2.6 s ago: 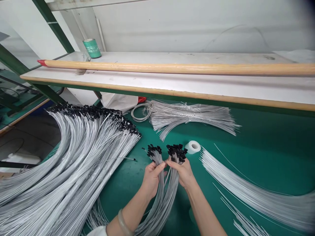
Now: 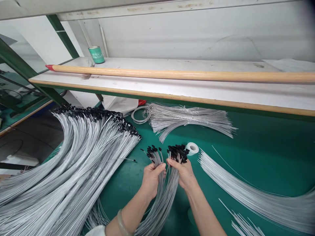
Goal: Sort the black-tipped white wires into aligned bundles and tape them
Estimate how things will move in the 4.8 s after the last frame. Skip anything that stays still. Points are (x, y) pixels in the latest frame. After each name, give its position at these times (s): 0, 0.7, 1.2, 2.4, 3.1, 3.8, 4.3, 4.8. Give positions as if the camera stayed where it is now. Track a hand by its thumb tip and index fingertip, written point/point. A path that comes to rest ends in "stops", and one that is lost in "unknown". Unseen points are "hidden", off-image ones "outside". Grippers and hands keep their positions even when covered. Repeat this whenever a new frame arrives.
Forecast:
left hand: (166, 163)/(165, 165) (170, 168)/(168, 167) (168, 167)/(169, 166) (168, 168)/(165, 167) (167, 170)/(167, 171) (163, 164)/(162, 163) (165, 160)/(164, 161) (161, 158)/(160, 160)
right hand: (168, 158)/(171, 157) (165, 160)/(169, 157) (165, 159)/(170, 157) (166, 159)/(170, 158) (168, 163)/(174, 169) (166, 161)/(170, 164) (168, 159)/(171, 163) (169, 156)/(173, 160)

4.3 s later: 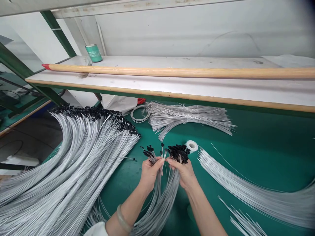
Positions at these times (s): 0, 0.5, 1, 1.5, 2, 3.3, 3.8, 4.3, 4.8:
bundle of black-tipped white wires: (167, 191) (166, 190) (164, 186) (164, 186) (162, 185) stops
left hand: (164, 158)/(163, 159) (160, 156)/(159, 159) (160, 154)/(159, 156) (161, 154)/(160, 156) (155, 153)/(156, 152) (153, 153)/(154, 155) (156, 154)/(157, 156) (154, 154)/(155, 155) (154, 154)/(154, 156)
right hand: (167, 157)/(170, 161) (168, 155)/(172, 158) (166, 154)/(174, 147) (158, 150)/(158, 151) (155, 148)/(154, 145) (154, 148)/(155, 151) (150, 151)/(151, 151) unknown

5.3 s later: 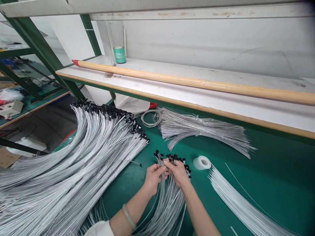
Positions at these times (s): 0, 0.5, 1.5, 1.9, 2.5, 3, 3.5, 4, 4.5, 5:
bundle of black-tipped white wires: (170, 199) (170, 199) (170, 199) (171, 199) (171, 199) (171, 199) (171, 200) (172, 204) (170, 204) (169, 207)
left hand: (166, 166)/(166, 167) (166, 166)/(165, 167) (167, 166)/(167, 168) (165, 164)/(166, 168) (167, 166)/(164, 170) (166, 166)/(166, 169) (167, 166)/(166, 170) (160, 163)/(161, 167) (165, 162)/(168, 166) (167, 175)/(160, 169)
right hand: (165, 161)/(165, 161) (162, 161)/(165, 160) (163, 161)/(164, 161) (164, 160)/(165, 159) (167, 160)/(167, 163) (164, 161)/(166, 165) (165, 160)/(169, 168) (171, 162)/(174, 166) (171, 161)/(172, 163) (174, 169)/(182, 161)

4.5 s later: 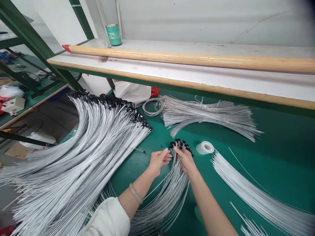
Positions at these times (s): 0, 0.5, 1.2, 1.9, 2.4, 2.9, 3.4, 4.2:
bundle of black-tipped white wires: (173, 185) (172, 188) (167, 193) (165, 203) (166, 217) (152, 228) outside outside
left hand: (168, 147)/(171, 152) (170, 160)/(163, 155) (163, 222)/(162, 191) (167, 216)/(171, 205) (165, 227)/(156, 231) (166, 173)/(175, 184) outside outside
right hand: (174, 147)/(175, 149) (177, 154)/(185, 147) unknown

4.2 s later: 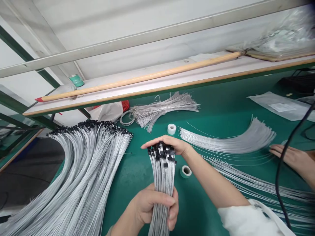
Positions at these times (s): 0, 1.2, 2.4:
bundle of black-tipped white wires: (163, 193) (163, 197) (155, 194)
left hand: (172, 199)/(175, 199) (173, 203)/(177, 203) (163, 173)/(160, 182)
right hand: (162, 134)/(147, 141) (157, 144)/(144, 147) (150, 223)/(150, 217)

